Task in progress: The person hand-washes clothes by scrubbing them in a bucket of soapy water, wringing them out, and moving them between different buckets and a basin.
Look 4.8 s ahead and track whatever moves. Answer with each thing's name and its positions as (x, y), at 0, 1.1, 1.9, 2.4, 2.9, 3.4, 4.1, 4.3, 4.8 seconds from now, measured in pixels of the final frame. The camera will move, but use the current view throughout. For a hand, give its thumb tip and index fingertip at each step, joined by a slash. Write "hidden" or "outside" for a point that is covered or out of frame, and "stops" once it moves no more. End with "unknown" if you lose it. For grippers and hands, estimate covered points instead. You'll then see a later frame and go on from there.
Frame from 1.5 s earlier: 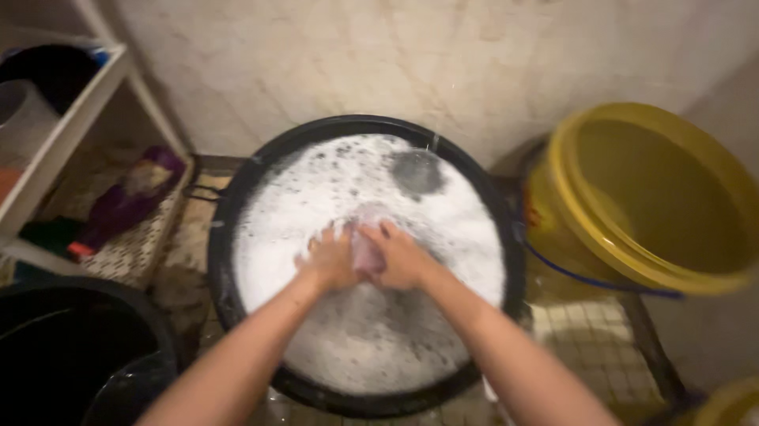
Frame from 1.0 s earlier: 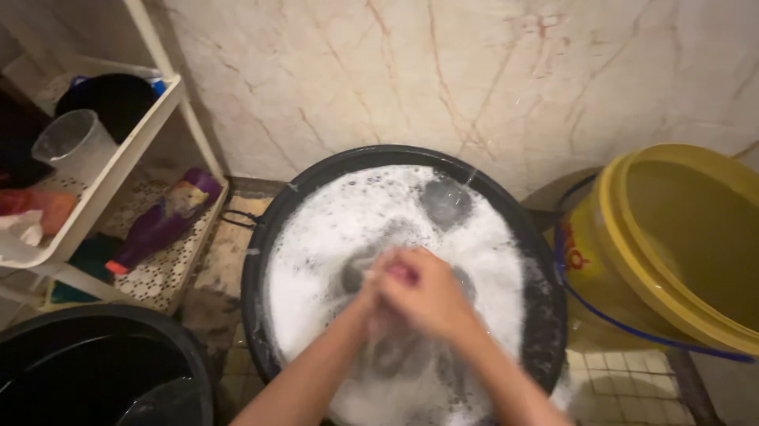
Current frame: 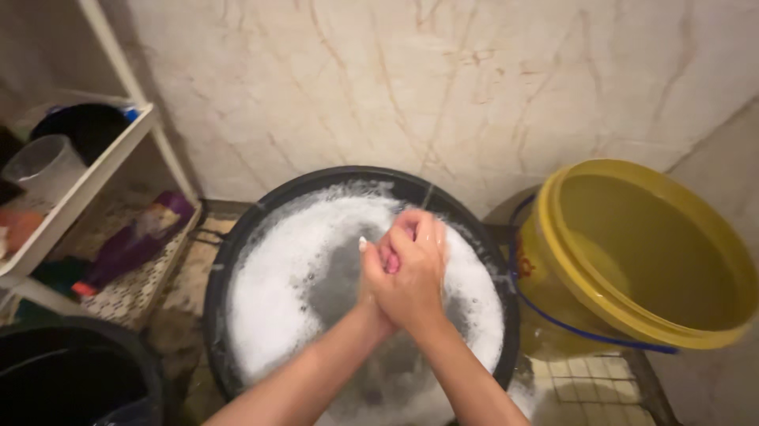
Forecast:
pink cloth: (393, 257) (597, 304) outside outside outside outside outside outside outside
left hand: (391, 236)/(414, 235) (658, 336)/(622, 318) outside outside outside outside outside outside outside
right hand: (383, 243)/(395, 254) (617, 297)/(580, 308) outside outside outside outside outside outside outside

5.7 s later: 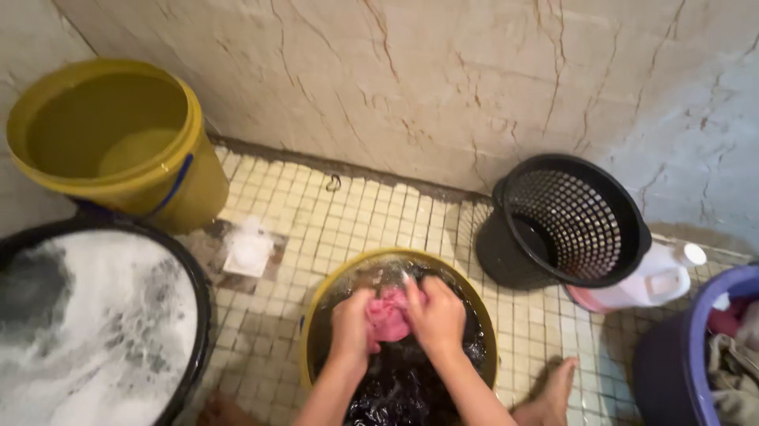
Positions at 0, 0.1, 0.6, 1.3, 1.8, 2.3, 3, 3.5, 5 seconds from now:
pink cloth: (389, 315) (386, 311) (404, 322) (410, 281) (386, 290) outside (757, 365) stops
black garment: (409, 367) (409, 367) (409, 367) (409, 367) (409, 367) (409, 367) (420, 383) (392, 334) (406, 332)
left hand: (369, 292)/(383, 303) (373, 294)/(378, 310) (380, 283)/(409, 297) (469, 296)/(468, 304) (383, 276)/(386, 290) outside (378, 320)/(384, 298) (369, 357)/(367, 330) (361, 281)/(356, 277)
right hand: (402, 289)/(412, 303) (405, 301)/(419, 310) (403, 295)/(407, 313) (451, 270)/(430, 294) (421, 299)/(415, 309) outside (392, 349)/(391, 312) (399, 337)/(405, 313) (449, 336)/(467, 318)

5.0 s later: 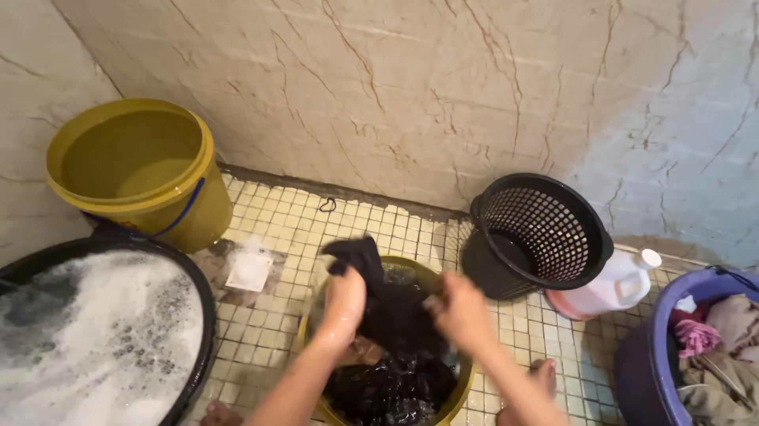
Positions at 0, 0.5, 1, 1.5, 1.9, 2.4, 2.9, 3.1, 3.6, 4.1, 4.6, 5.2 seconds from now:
black garment: (389, 302) (385, 336) (438, 270) (613, 124) (456, 284) (433, 264) (395, 335) (391, 333) (454, 282) (437, 224) (414, 264) (426, 294)
left hand: (352, 263)/(348, 264) (370, 316)/(351, 323) (323, 250)/(340, 241) (487, 334)/(476, 241) (412, 308)/(405, 278) (439, 256)/(415, 222) (392, 345)/(378, 293) (384, 321)/(383, 276) (450, 341)/(394, 264) (398, 210)/(425, 194) (393, 273)/(383, 246) (368, 247)/(424, 263)
right hand: (423, 305)/(438, 293) (388, 346)/(397, 341) (523, 204)/(510, 222) outside (492, 254)/(495, 250) (442, 284)/(439, 255) (409, 348)/(427, 321) (520, 348)/(517, 351) (492, 257)/(474, 244) (567, 236)/(542, 212) (509, 244)/(466, 231) (425, 345)/(430, 308)

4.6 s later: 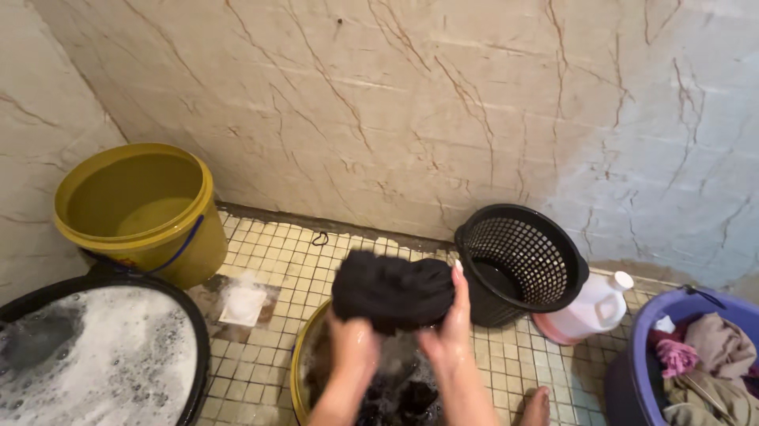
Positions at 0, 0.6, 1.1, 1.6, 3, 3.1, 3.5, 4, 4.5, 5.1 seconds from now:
black garment: (393, 290) (409, 319) (438, 325) (478, 322) (711, 323) outside (671, 355) stops
brown garment: (330, 372) (330, 372) (330, 372) (330, 372) hidden hidden hidden (358, 363) (374, 321) (389, 275)
left hand: (365, 298)/(359, 274) (345, 276)/(396, 289) (371, 295)/(399, 287) (443, 356)/(453, 325) (661, 296)/(602, 267) (653, 303)/(607, 267) (457, 285)/(450, 280) (344, 386)/(340, 353) (357, 377)/(339, 346) (343, 332)/(322, 321)
right hand: (463, 270)/(429, 260) (385, 359)/(390, 327) (463, 304)/(445, 284) (421, 264)/(411, 269) outside outside (524, 303)/(514, 288) (368, 391)/(371, 349) (395, 298)/(401, 302) (464, 208)/(479, 198)

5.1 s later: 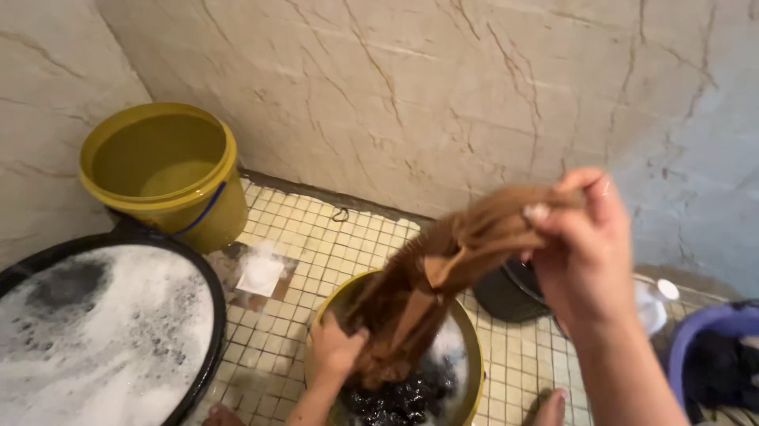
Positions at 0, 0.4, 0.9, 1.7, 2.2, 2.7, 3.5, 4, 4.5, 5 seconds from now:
brown garment: (433, 270) (409, 308) (405, 325) (558, 139) (412, 311) (394, 317) (411, 321) (491, 289) (537, 247) (420, 269)
left hand: (372, 320)/(351, 306) (397, 308)/(368, 286) (413, 352)/(395, 310) (692, 107)/(632, 52) (365, 243)/(354, 224) (358, 316)/(353, 277) (412, 341)/(398, 302) (460, 386)/(384, 291) (363, 268)/(350, 249) (367, 244)/(396, 227)
right hand: (547, 207)/(570, 195) (416, 328)/(425, 315) (413, 346)/(410, 333) (386, 350)/(414, 303) (472, 247)/(472, 228) (429, 278)/(433, 237) (427, 325)/(430, 302) (541, 277)/(524, 227) outside (506, 352)/(442, 302)

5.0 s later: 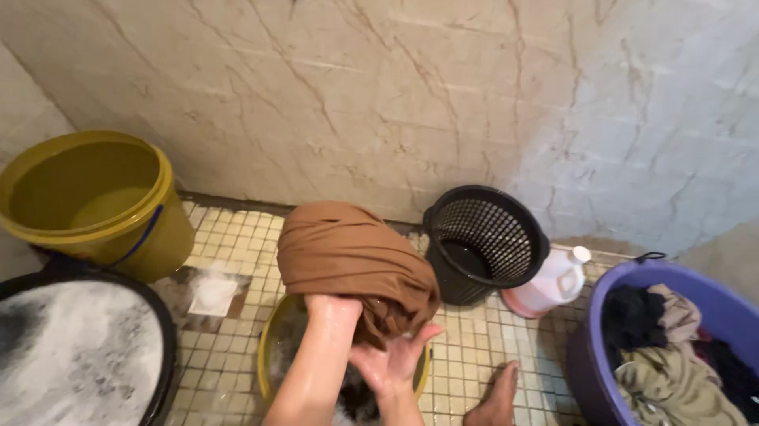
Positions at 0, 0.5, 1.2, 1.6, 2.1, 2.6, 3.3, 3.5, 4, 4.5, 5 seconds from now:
brown garment: (356, 263) (375, 281) (367, 288) (365, 304) (405, 295) (755, 266) (587, 280) stops
olive green garment: hidden hidden hidden hidden hidden (355, 330) (337, 306) (309, 321) (313, 305) (368, 223) (335, 276)
left hand: (309, 248)/(333, 230) (292, 331)/(331, 311) (401, 345)/(409, 322) (427, 374)/(439, 355) (414, 335)/(416, 297) (633, 226)/(595, 217) (324, 318)/(327, 300) (315, 362)/(310, 329) (327, 348)/(292, 296) (333, 301)/(328, 275) (350, 283)/(342, 260)
right hand: (436, 323)/(381, 289) (436, 229)/(418, 215) (376, 227)/(354, 239) (316, 290)/(315, 284) (407, 219)/(399, 232) outside (347, 324)/(344, 299) (329, 368)/(327, 336) (353, 297)/(344, 294) (466, 179)/(436, 174) (338, 328)/(343, 289)

